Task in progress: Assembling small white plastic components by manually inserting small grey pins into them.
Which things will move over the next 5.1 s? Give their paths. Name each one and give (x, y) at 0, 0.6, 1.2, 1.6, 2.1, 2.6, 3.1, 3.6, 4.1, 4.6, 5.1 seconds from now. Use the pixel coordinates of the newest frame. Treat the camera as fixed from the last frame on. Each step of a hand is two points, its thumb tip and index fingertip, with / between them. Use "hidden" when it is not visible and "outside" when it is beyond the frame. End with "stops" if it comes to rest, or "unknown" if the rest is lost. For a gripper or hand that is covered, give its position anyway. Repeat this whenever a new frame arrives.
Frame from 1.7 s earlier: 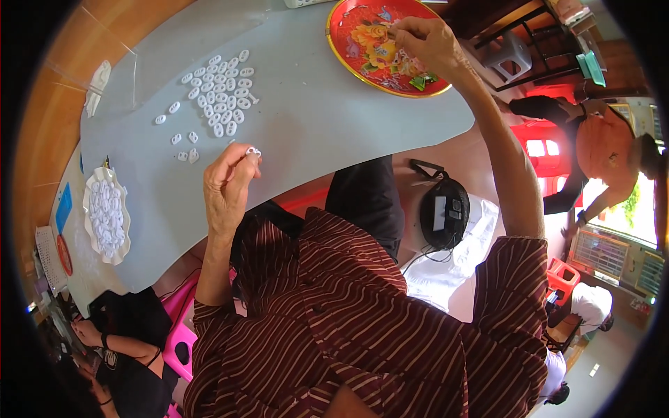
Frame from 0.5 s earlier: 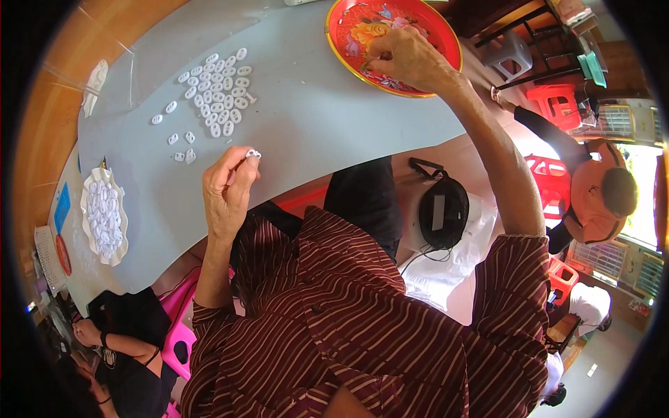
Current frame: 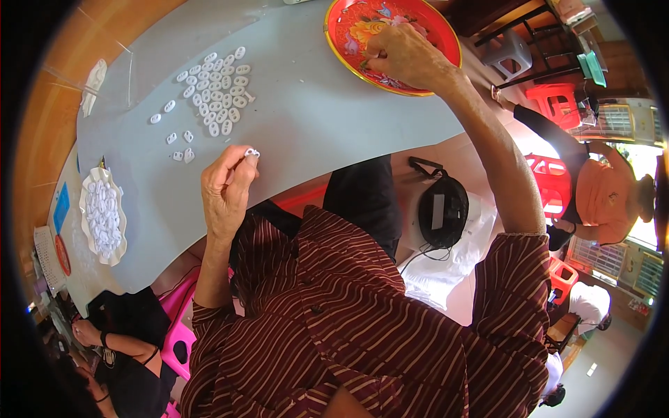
small white two-hole plastic insert: (252, 153) (252, 152) (252, 152) (247, 145) (250, 143) (252, 144) (258, 147) (256, 148) (254, 146) (251, 144) (263, 127)
left hand: (251, 157)/(253, 155) (251, 157)/(253, 156) (251, 158)/(251, 155) (246, 147)/(253, 151) (247, 146)/(254, 151) (250, 146)/(256, 155) (256, 151)/(254, 165) (256, 152)/(259, 160) (253, 152)/(258, 161) (249, 156)/(252, 161) (214, 132)/(213, 122)
right hand: (377, 62)/(377, 59) (381, 57)/(381, 57) (375, 58)/(376, 56) (335, 67)/(333, 61) (259, 130)/(253, 119) (260, 133)/(256, 111) (258, 138)/(260, 137) (254, 135)/(267, 140) (253, 139)/(262, 142) (256, 138)/(260, 132) (260, 136)/(262, 131)

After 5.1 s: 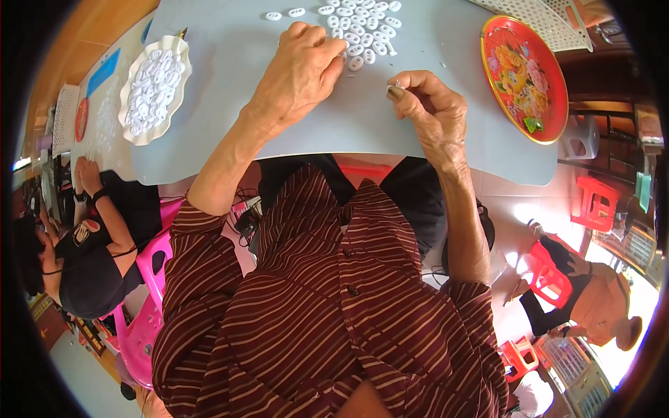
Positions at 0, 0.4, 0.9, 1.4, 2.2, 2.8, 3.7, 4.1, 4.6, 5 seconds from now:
small white two-hole plastic insert: (397, 85) (393, 88) (398, 85) (411, 83) (401, 81) (403, 81) (396, 87) (395, 92) hidden hidden
white oval plastic shell: (344, 56) (346, 55) (348, 63) (383, 71) (399, 63) (404, 68) (400, 77) (396, 86) (400, 85) (401, 81)
left hand: (337, 62)/(342, 51) (341, 66)/(347, 49) (342, 71)/(352, 55) (377, 69)/(388, 69) (387, 58)/(393, 69) (398, 66)/(392, 74) (389, 71)/(379, 82) (384, 79)/(378, 86) (389, 78)/(379, 87) (395, 83)/(391, 87)
right hand: (391, 92)/(392, 88) (388, 93)/(389, 92) (394, 90)/(394, 87) (414, 85)/(409, 83) (402, 85)/(408, 72) (401, 87)/(412, 68) (385, 95)/(398, 72) (384, 100)/(400, 87) (387, 96)/(399, 81) (404, 86)/(401, 83)

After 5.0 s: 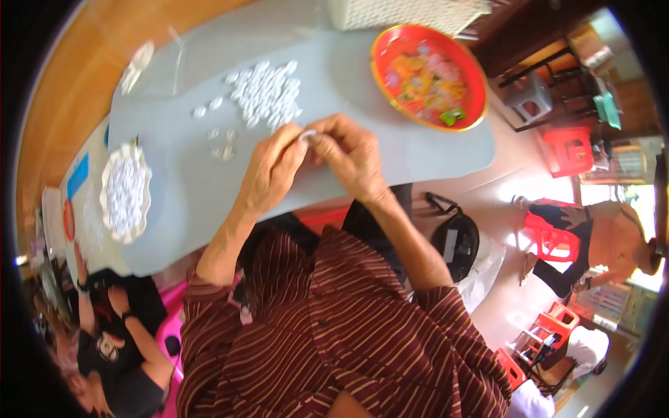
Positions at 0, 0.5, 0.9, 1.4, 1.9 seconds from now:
left hand: (302, 139)/(302, 143) (306, 159)/(309, 165) (305, 171)/(307, 174) (288, 188)/(291, 189) (253, 166)/(259, 170)
right hand: (313, 137)/(311, 135) outside (290, 99)/(290, 94) (242, 134)/(237, 129) (250, 117)/(248, 116)

